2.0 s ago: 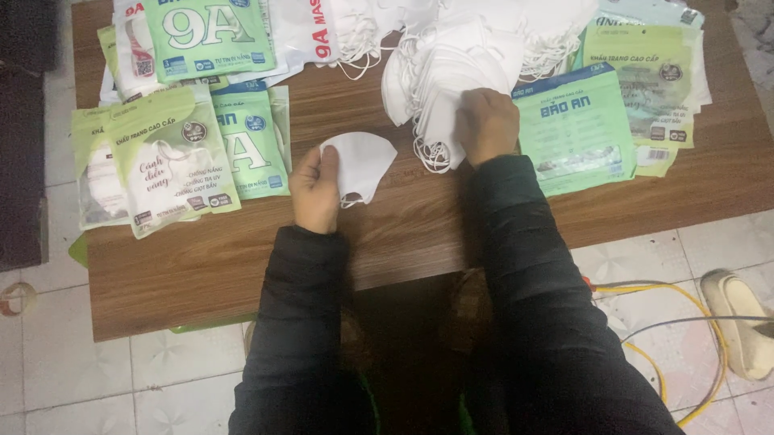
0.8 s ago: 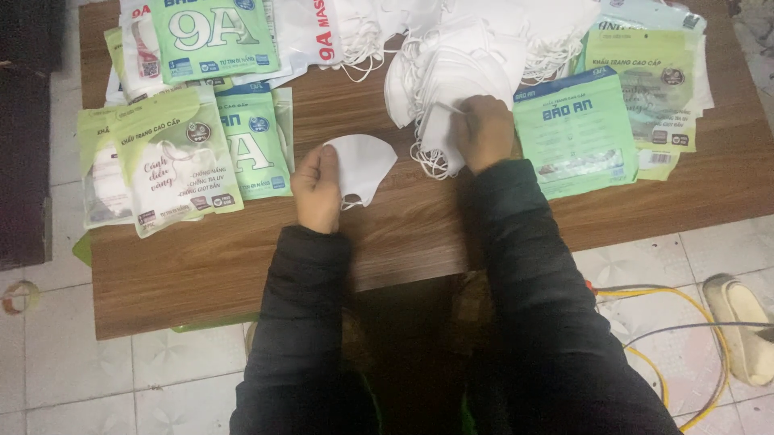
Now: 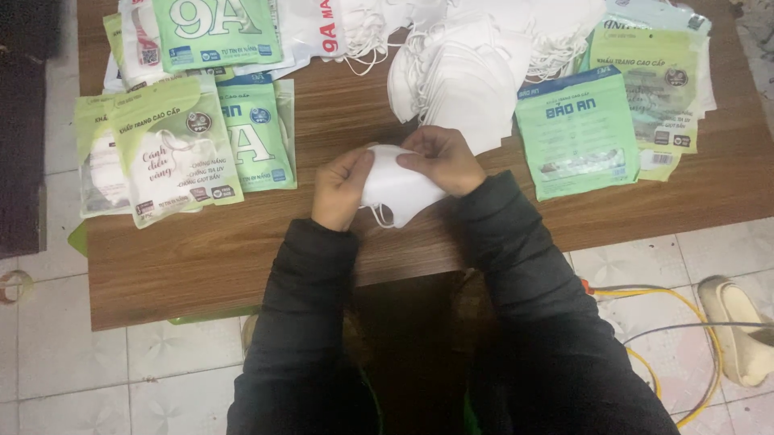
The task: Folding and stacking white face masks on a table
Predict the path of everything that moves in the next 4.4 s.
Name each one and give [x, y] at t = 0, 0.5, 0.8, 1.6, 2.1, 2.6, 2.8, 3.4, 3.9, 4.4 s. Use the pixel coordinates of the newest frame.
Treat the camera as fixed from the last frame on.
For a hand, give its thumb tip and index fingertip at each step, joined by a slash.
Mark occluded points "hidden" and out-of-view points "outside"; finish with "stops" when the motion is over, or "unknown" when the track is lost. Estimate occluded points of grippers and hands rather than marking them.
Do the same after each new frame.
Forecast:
stack of white face masks: [385, 179] [391, 187] [383, 179] [381, 176] [373, 168] [397, 193] [397, 193] [391, 177] [391, 177] [366, 160]
white face mask: hidden hidden [453, 116] [447, 125] [414, 181] [405, 193] [405, 191] hidden hidden hidden
white face mask: hidden hidden hidden hidden hidden hidden hidden [457, 101] [455, 104] [435, 132]
left hand: [371, 153]/[379, 148] [379, 158]/[386, 151] [365, 153]/[373, 150] [357, 150]/[364, 147] [356, 150]/[362, 147] [380, 158]/[386, 154] [383, 161]/[389, 155] [370, 155]/[373, 149] [369, 155]/[374, 149] [352, 144]/[355, 135]
right hand: [399, 157]/[404, 147] [394, 160]/[400, 151] [452, 112]/[455, 100] [454, 126]/[464, 112] [407, 166]/[408, 154] [390, 172]/[397, 163] [390, 169]/[397, 162] [455, 117]/[472, 88] [458, 121]/[471, 94] [453, 109]/[453, 105]

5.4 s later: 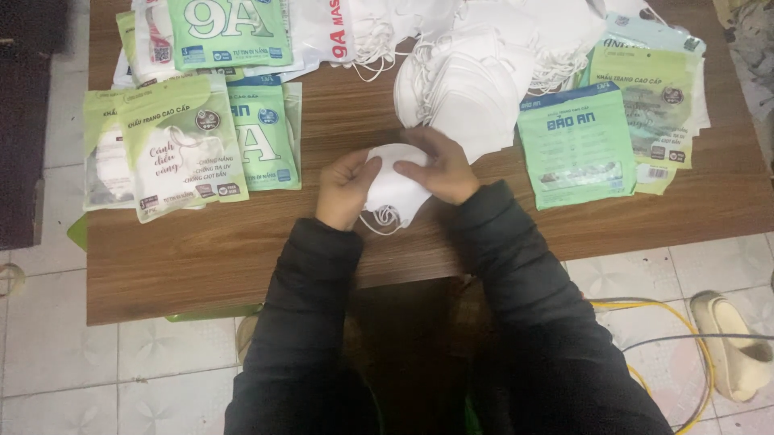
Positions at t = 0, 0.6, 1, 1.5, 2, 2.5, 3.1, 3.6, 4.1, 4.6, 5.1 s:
stack of white face masks: [393, 184] [394, 180] [393, 177] [366, 157] [395, 183] [392, 176] [383, 167] [392, 172] [397, 179] [393, 171] [392, 169]
white face mask: hidden [464, 111] [464, 110] [432, 148] [404, 187] hidden hidden hidden hidden hidden hidden
white face mask: hidden hidden hidden hidden hidden [466, 111] [444, 125] [404, 174] [405, 184] hidden hidden
left hand: [382, 161]/[382, 151] [368, 174]/[382, 158] [368, 171]/[384, 162] [362, 157]/[358, 149] [380, 165]/[383, 165] [370, 162]/[374, 163] [364, 158]/[368, 157] [374, 157]/[379, 156] [381, 156]/[388, 160] [370, 156]/[376, 158] [370, 156]/[374, 157]
right hand: [395, 165]/[405, 138] [453, 134]/[472, 99] [457, 138]/[471, 101] [446, 127]/[447, 122] [412, 149]/[412, 141] [468, 132]/[486, 103] [463, 115]/[472, 109] [411, 153]/[413, 143] [406, 160]/[408, 151] [463, 123]/[477, 94] [470, 120]/[480, 109]

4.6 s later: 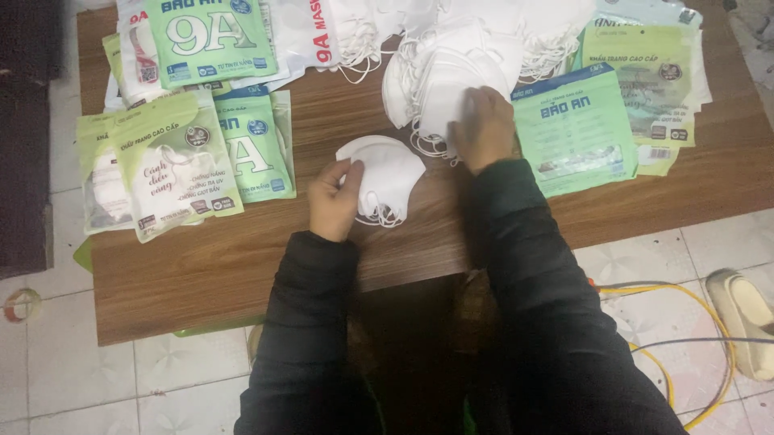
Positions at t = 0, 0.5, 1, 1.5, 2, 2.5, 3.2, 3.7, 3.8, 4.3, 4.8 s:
stack of white face masks: [382, 176] [381, 175] [379, 174] [353, 162] [383, 177] [380, 179] [378, 175] [360, 169] [372, 171] [380, 177] [375, 173]
white face mask: [450, 103] [448, 104] [444, 115] [417, 139] [394, 178] [390, 182] hidden hidden hidden hidden hidden
white face mask: hidden hidden hidden hidden hidden hidden [445, 104] [400, 151] [388, 168] [386, 174] hidden
left hand: [358, 164]/[364, 165] [357, 164]/[362, 164] [355, 162]/[361, 162] [337, 157]/[339, 155] [355, 158]/[363, 155] [359, 165]/[359, 159] [353, 163]/[356, 158] [345, 159]/[345, 153] [345, 159]/[347, 155] [369, 161]/[365, 156] [354, 163]/[352, 157]
right hand: [453, 121]/[465, 90] [460, 117]/[470, 105] [469, 106]/[467, 99] [442, 112]/[444, 104] [407, 153]/[404, 147] [404, 146]/[407, 133] [453, 120]/[466, 89] [421, 136]/[420, 127] [404, 150]/[403, 145] [398, 156]/[398, 155] [446, 114]/[474, 79]

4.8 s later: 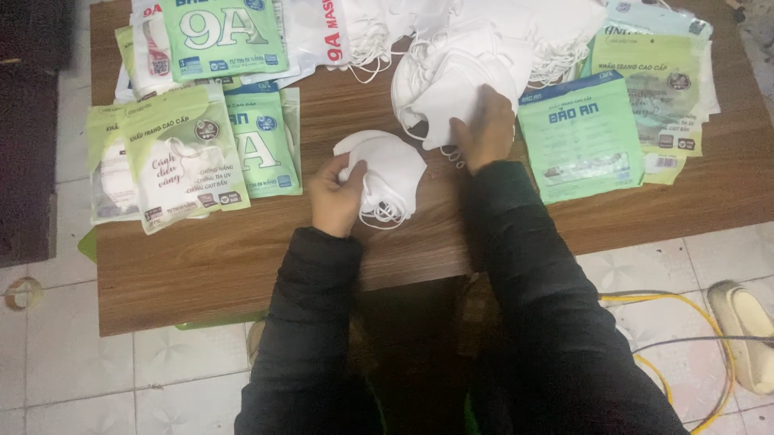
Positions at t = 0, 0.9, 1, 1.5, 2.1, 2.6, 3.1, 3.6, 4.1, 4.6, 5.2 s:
stack of white face masks: [383, 174] [393, 179] [394, 181] [396, 187] [399, 186] [397, 183] [392, 182] [394, 178] [395, 179] [398, 182] [387, 181]
white face mask: [450, 106] [404, 175] [404, 179] [401, 183] hidden hidden hidden hidden hidden hidden hidden
white face mask: hidden hidden hidden [466, 98] [460, 98] [455, 99] [406, 159] [400, 166] hidden hidden hidden
white face mask: hidden hidden hidden hidden hidden hidden hidden [458, 95] [454, 96] [452, 98] [414, 142]
right hand: [456, 118]/[485, 83] [411, 156]/[410, 151] [410, 156]/[410, 152] [415, 142]/[414, 133] [468, 125]/[495, 85] [481, 93]/[485, 89] [428, 137]/[429, 129] [424, 142]/[425, 136] [464, 119]/[476, 94] [472, 112]/[487, 90] [442, 121]/[439, 113]

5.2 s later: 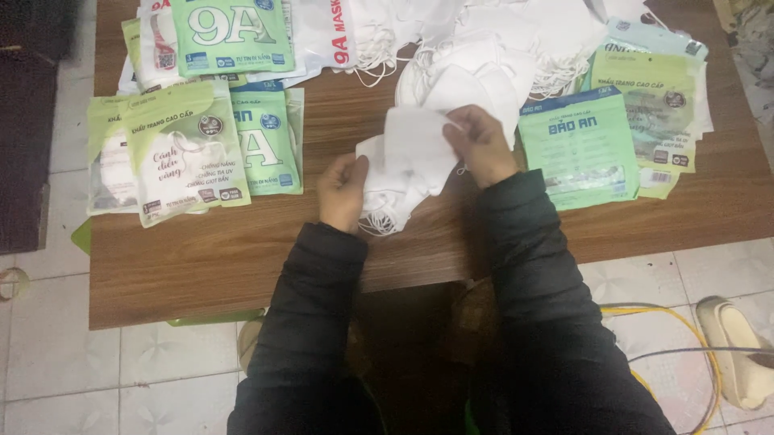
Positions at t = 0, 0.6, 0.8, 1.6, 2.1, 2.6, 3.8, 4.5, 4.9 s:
white face mask: [418, 147] [400, 165] [398, 169] hidden hidden hidden hidden hidden hidden
white face mask: hidden [458, 99] [458, 99] [456, 105] [450, 105] [396, 169] hidden hidden hidden
white face mask: hidden hidden hidden hidden hidden hidden [474, 110] [440, 135] [412, 169]
right hand: [446, 128]/[443, 120] [423, 144]/[421, 134] [416, 146]/[417, 137] [465, 127]/[491, 91] [480, 101]/[483, 93] [416, 149]/[417, 140] [486, 125]/[508, 102] [460, 116]/[469, 99] [429, 144]/[434, 132]

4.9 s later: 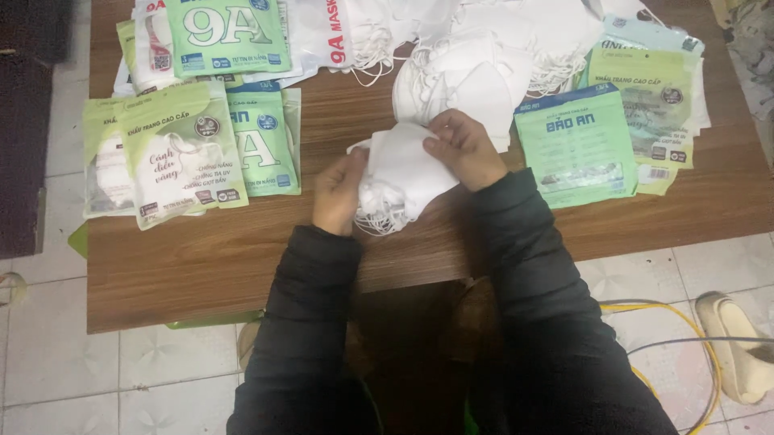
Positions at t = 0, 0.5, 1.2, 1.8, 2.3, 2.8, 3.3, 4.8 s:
white face mask: hidden hidden [482, 97] [474, 109] [476, 111] [478, 108] [398, 175] [401, 182]
white face mask: hidden hidden hidden hidden hidden hidden [482, 111] [456, 126]
left hand: [365, 153]/[379, 155] [349, 154]/[356, 154] [368, 163]/[371, 157] [373, 175]/[382, 166] [369, 174]/[382, 167] [371, 177]/[379, 167] [372, 159]/[377, 165] [362, 157]/[365, 153]
right hand: [427, 142]/[431, 130] [434, 127]/[440, 117] [431, 126]/[431, 118] [473, 126]/[480, 110] [478, 126]/[489, 110] [501, 102]/[503, 90] [410, 156]/[409, 147] [469, 142]/[480, 123]

